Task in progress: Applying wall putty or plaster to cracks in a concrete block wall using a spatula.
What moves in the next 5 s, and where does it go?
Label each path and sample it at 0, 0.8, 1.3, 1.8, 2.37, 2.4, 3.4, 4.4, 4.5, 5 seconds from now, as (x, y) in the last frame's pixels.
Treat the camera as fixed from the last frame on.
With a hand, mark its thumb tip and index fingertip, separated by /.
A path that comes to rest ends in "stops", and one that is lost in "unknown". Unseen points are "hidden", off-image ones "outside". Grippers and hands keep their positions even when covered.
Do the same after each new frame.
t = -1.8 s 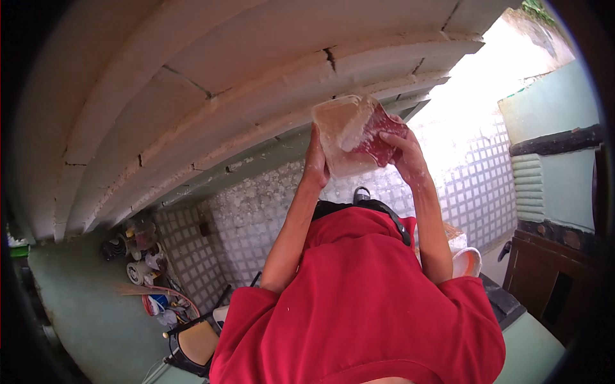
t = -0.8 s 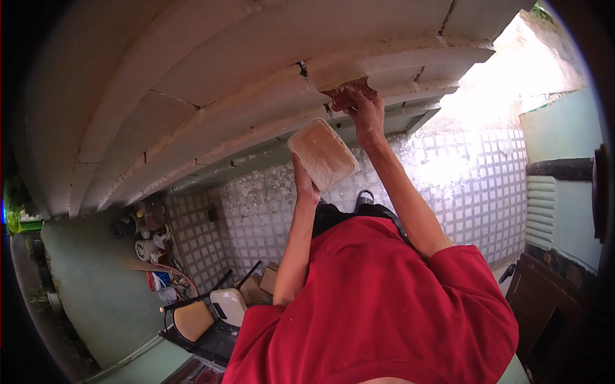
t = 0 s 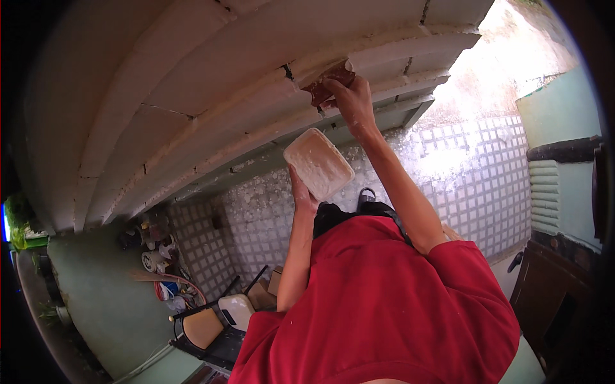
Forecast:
white rectangular putty container: (319, 164) (314, 169) (313, 170) (306, 179) (287, 200) (287, 199) hidden (292, 201) (292, 201) hidden
red putty spatula: (328, 82) (340, 83) (334, 82) (348, 80) (337, 80) (340, 81) (373, 72) (396, 67) (400, 62) (324, 80)
left hand: (289, 164)/(304, 153) (283, 169)/(298, 158) (283, 169)/(298, 157) (276, 181)/(290, 170) (258, 201)/(272, 189) (257, 201)/(271, 190) unknown
right hand: (328, 80)/(321, 82) (340, 82)/(333, 83) (335, 91)/(332, 95) (347, 101)/(346, 81) (330, 97)/(327, 81) (331, 98)/(328, 83) (362, 91)/(361, 75) (388, 84)/(392, 67) (396, 80)/(400, 63) (328, 101)/(322, 81)

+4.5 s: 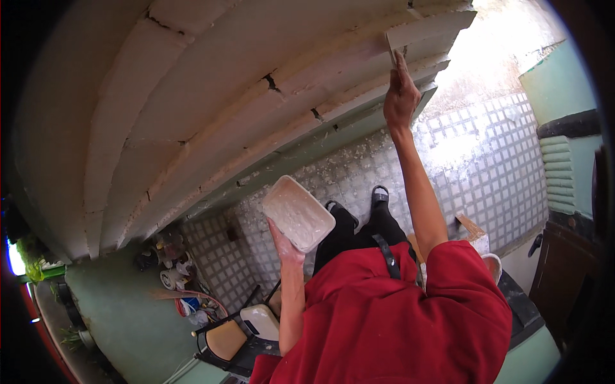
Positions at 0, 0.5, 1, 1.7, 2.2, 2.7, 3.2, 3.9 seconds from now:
white rectangular putty container: (298, 214) hidden hidden (276, 229) (282, 219) (267, 232) (270, 226) (275, 217)
red putty spatula: (393, 53) (313, 84) (291, 98) (373, 80) (319, 93) (321, 95) (334, 87) (357, 73)
right hand: (391, 74)/(393, 54) (320, 107)/(311, 86) (307, 120)/(294, 100) (376, 88)/(373, 83) (321, 110)/(316, 95) (319, 115)/(314, 99) (330, 107)/(326, 91) (360, 89)/(351, 75)

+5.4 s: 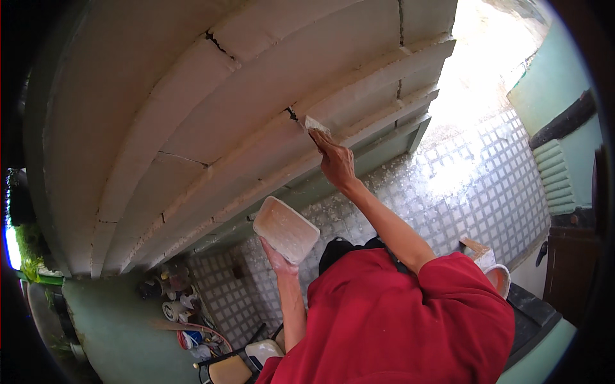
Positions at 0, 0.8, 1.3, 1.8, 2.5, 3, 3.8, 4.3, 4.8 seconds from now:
white rectangular putty container: hidden hidden (285, 228) (291, 225) (299, 219) (293, 229) (284, 236) (285, 230) (291, 228)
red putty spatula: (317, 129) (323, 111) (386, 95) (316, 123) (360, 94) (400, 70) (398, 75) (398, 77) (402, 75)
right hand: (326, 150)/(311, 130) (337, 136)/(323, 114) (391, 109)/(387, 90) (329, 144)/(316, 124) (371, 120)/(362, 98) (399, 86)/(394, 75) (394, 91)/(392, 81) (395, 93)/(392, 82) (407, 101)/(403, 78)

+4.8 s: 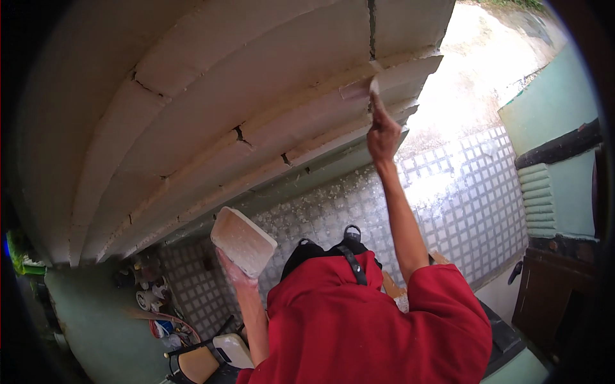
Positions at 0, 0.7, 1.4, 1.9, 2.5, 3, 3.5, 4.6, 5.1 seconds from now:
white rectangular putty container: (244, 242) (248, 239) (248, 234) (242, 236) (247, 231) (245, 236) (247, 238) (252, 247) (260, 238)
red putty spatula: (374, 90) (389, 90) (387, 97) (381, 89) (376, 96) (369, 107) (348, 116) (318, 121) (326, 119)
left hand: (216, 249)/(225, 231) (221, 246)/(230, 228) (220, 241)/(229, 224) (217, 241)/(225, 223) (220, 236)/(230, 219) (218, 243)/(227, 224) (218, 245)/(228, 225) (223, 253)/(233, 233) (230, 242)/(243, 225)
right hand: (376, 119)/(373, 94) (394, 85)/(392, 85) (393, 91)/(387, 86) (387, 112)/(387, 96) (369, 114)/(367, 95) (367, 128)/(365, 108) (351, 134)/(346, 115) (330, 140)/(322, 122) (341, 137)/(337, 124)

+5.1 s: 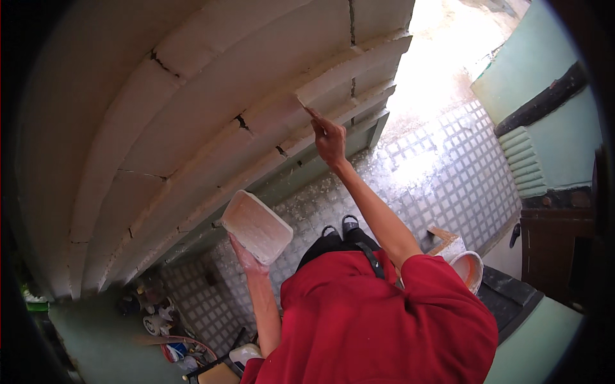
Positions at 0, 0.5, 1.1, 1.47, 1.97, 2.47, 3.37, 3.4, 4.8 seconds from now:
white rectangular putty container: (257, 228) (273, 218) (290, 231) (293, 231) (296, 228) (296, 226) (282, 220) (282, 221) (273, 225)
red putty spatula: (304, 106) (390, 77) (359, 72) (360, 69) (356, 64) (354, 68) (319, 84) (316, 89) (357, 57)
left hand: (228, 234)/(238, 217) (242, 226)/(252, 208) (262, 240)/(269, 225) (266, 241)/(272, 226) (268, 238)/(274, 223) (268, 237)/(273, 222) (255, 229)/(261, 214) (255, 230)/(260, 215) (246, 232)/(253, 217)
right hand: (320, 121)/(314, 108) (391, 85)/(391, 77) (357, 86)/(347, 77) (360, 88)/(353, 79) (358, 82)/(350, 72) (359, 74)/(355, 68) (333, 98)/(323, 78) (331, 103)/(319, 84) (358, 74)/(351, 61)

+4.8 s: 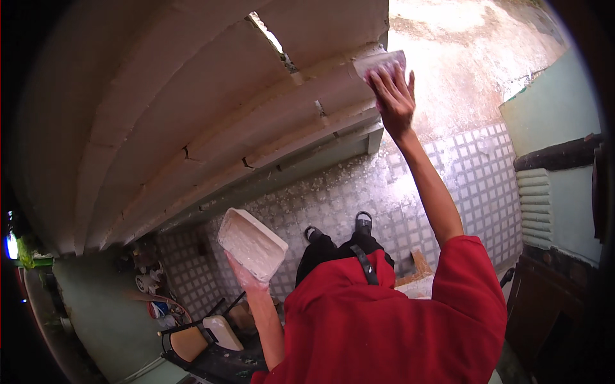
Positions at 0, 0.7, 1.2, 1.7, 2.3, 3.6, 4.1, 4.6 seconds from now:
white rectangular putty container: (253, 245) (257, 238) (259, 240) (261, 235) (296, 212) (351, 208) (348, 209) (350, 215)
red putty spatula: (381, 69) (363, 91) (380, 77) (392, 73) (385, 127) (355, 210) (368, 207) (380, 226)
left hand: (224, 252)/(234, 232) (226, 246)/(237, 225) (230, 247)/(240, 226) (230, 244)/(240, 223) (260, 222)/(277, 200) (314, 205)/(333, 189) stops
right hand: (377, 90)/(371, 74) (362, 114)/(358, 84) (380, 106)/(377, 76) (384, 103)/(382, 73) (387, 136)/(382, 130) (354, 203)/(349, 194) (376, 199)/(370, 193) (383, 226)/(378, 216)

